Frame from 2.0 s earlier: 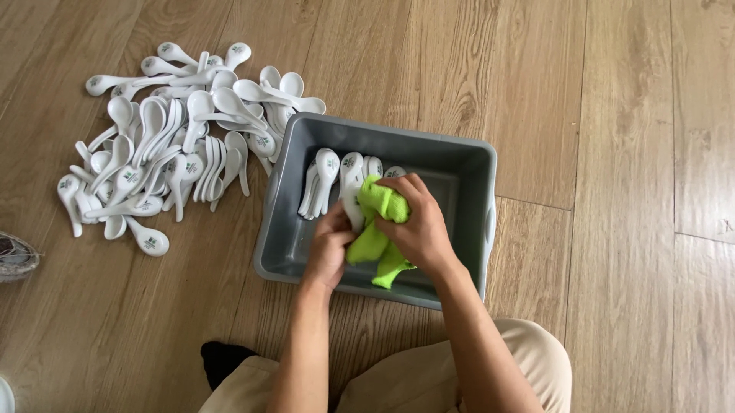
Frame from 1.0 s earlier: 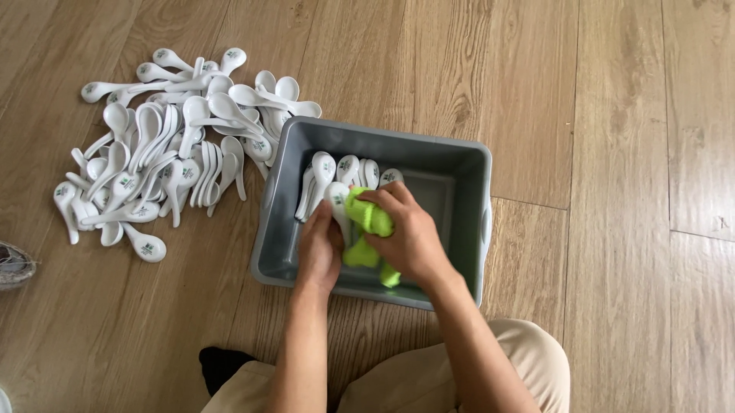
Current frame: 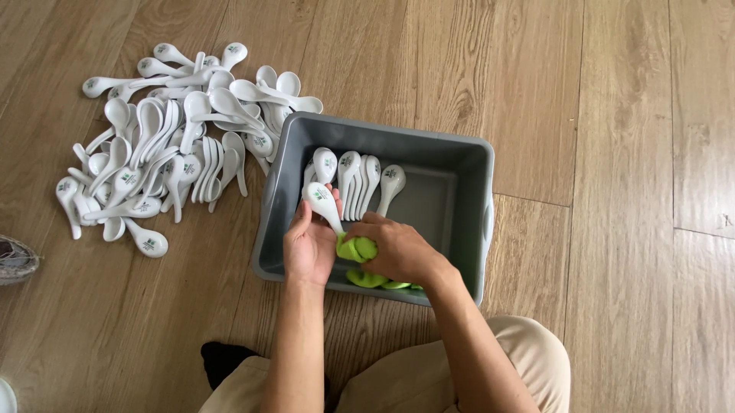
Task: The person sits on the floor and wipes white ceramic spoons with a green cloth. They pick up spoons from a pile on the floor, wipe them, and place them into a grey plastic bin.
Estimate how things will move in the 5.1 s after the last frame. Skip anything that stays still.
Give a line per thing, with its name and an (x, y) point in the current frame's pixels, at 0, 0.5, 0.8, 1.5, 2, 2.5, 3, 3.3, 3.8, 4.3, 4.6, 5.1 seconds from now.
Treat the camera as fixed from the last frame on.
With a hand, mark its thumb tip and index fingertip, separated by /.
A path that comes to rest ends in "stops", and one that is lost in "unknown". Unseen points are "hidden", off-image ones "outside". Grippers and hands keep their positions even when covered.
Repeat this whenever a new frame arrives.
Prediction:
green cloth: (363, 259) (359, 236) (371, 260) (365, 258) (366, 234) (372, 215) (362, 249) (380, 209) (370, 238) (366, 234) (364, 233) (416, 255)
white ceramic spoon: (326, 208) (332, 204) (332, 209) (339, 205) (349, 198) (358, 210) (351, 202) (357, 204) (352, 200) (340, 211) (357, 199) (375, 188)
left hand: (305, 201)/(316, 186) (318, 203)/(319, 181) (312, 202)/(316, 183) (325, 199)/(334, 184) (340, 200)/(348, 189) (353, 200)/(359, 187) (344, 202)/(345, 185) (352, 202)/(355, 186) (338, 201)/(344, 183) (345, 201)/(348, 193) (345, 201)/(351, 185) (386, 186)/(364, 165)
right hand: (370, 268)/(346, 241) (358, 248)/(346, 213) (370, 265)/(353, 240) (362, 263)/(349, 242) (359, 239)/(356, 210) (366, 222)/(368, 185) (357, 256)/(351, 231) (377, 219)/(375, 180) (366, 247)/(355, 220) (363, 238)/(359, 203) (355, 237)/(358, 209) (402, 246)/(404, 225)

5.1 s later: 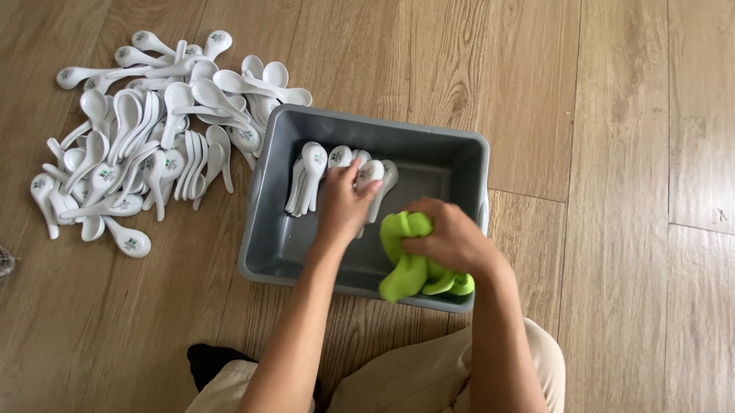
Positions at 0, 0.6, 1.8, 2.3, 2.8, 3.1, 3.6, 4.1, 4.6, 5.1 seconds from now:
green cloth: (410, 256) (410, 248) (334, 234) (326, 235) (336, 230) (359, 213) (367, 204) (372, 205) (366, 235) (351, 209)
white ceramic spoon: (367, 186) (367, 178) (358, 168) stops
white ceramic spoon: (212, 169) (212, 169) (212, 169) (219, 164) (205, 136) (292, 142) (353, 174) (358, 192) (358, 185) (355, 167)
left hand: (379, 183)/(356, 161) (399, 183)/(377, 166) (215, 178)/(206, 163) (220, 178)/(222, 182) (214, 149)/(208, 150) (288, 153)/(289, 138) (350, 193)/(350, 175) (359, 207)/(361, 191) (345, 186)/(353, 179) (349, 182)/(358, 174)
right hand: (395, 247)/(398, 224) (391, 236)/(400, 219) (324, 233)/(334, 202) (317, 235)/(325, 207) (325, 227)/(336, 199) (357, 208)/(368, 167) (356, 221)/(362, 181) (363, 220)/(370, 180) (362, 241)/(361, 205) (344, 209)/(354, 169)

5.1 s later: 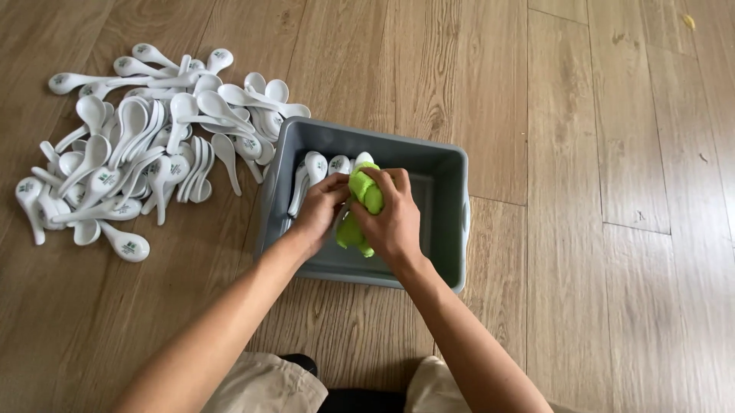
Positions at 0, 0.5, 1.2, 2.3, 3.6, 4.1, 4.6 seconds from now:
green cloth: (361, 205) (354, 197) (362, 189) (360, 205) (323, 213) (337, 184) (345, 181)
white ceramic spoon: (361, 170) (346, 171) (351, 161) (350, 148) (326, 162) (334, 159) (342, 161)
left hand: (352, 184)/(360, 177) (342, 178)/(352, 177) (353, 171)/(357, 157) (346, 153)/(360, 150) (321, 166)/(339, 165) (328, 175)/(344, 168) (334, 177)/(351, 171)
right hand: (354, 206)/(363, 171) (345, 191)/(357, 158) (352, 191)/(360, 156) (349, 210)/(350, 176) (307, 221)/(313, 192) (330, 197)/(330, 155) (339, 199)/(336, 156)

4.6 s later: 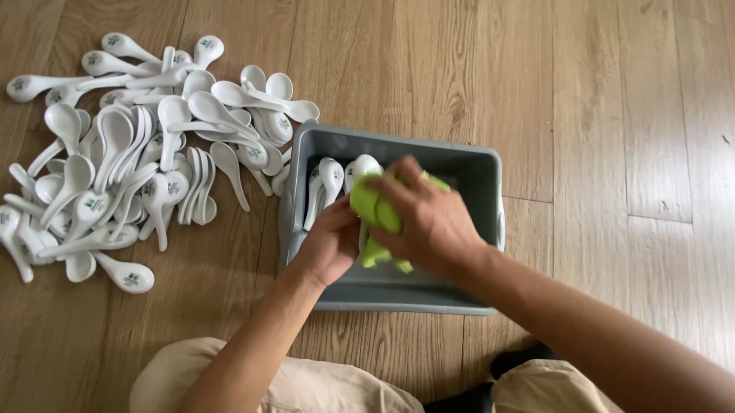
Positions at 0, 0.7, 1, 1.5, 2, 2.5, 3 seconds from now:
green cloth: (377, 213) (388, 210) (366, 209) (376, 236) (357, 259) (354, 251) (375, 291)
white ceramic spoon: (364, 180) (351, 198) (360, 185) (359, 191) (345, 209) (347, 211) (358, 211)
left hand: (358, 199)/(374, 190) (359, 201)/(363, 184) (353, 209)/(359, 177) (343, 198)/(351, 182) (330, 198)/(343, 183) (330, 199)/(346, 189) (359, 213)/(346, 197)
right hand: (370, 233)/(365, 185) (382, 220)/(384, 175) (360, 235)/(360, 192) (366, 246)/(367, 203) (343, 272)/(346, 233) (345, 267)/(346, 225) (349, 271)/(373, 272)

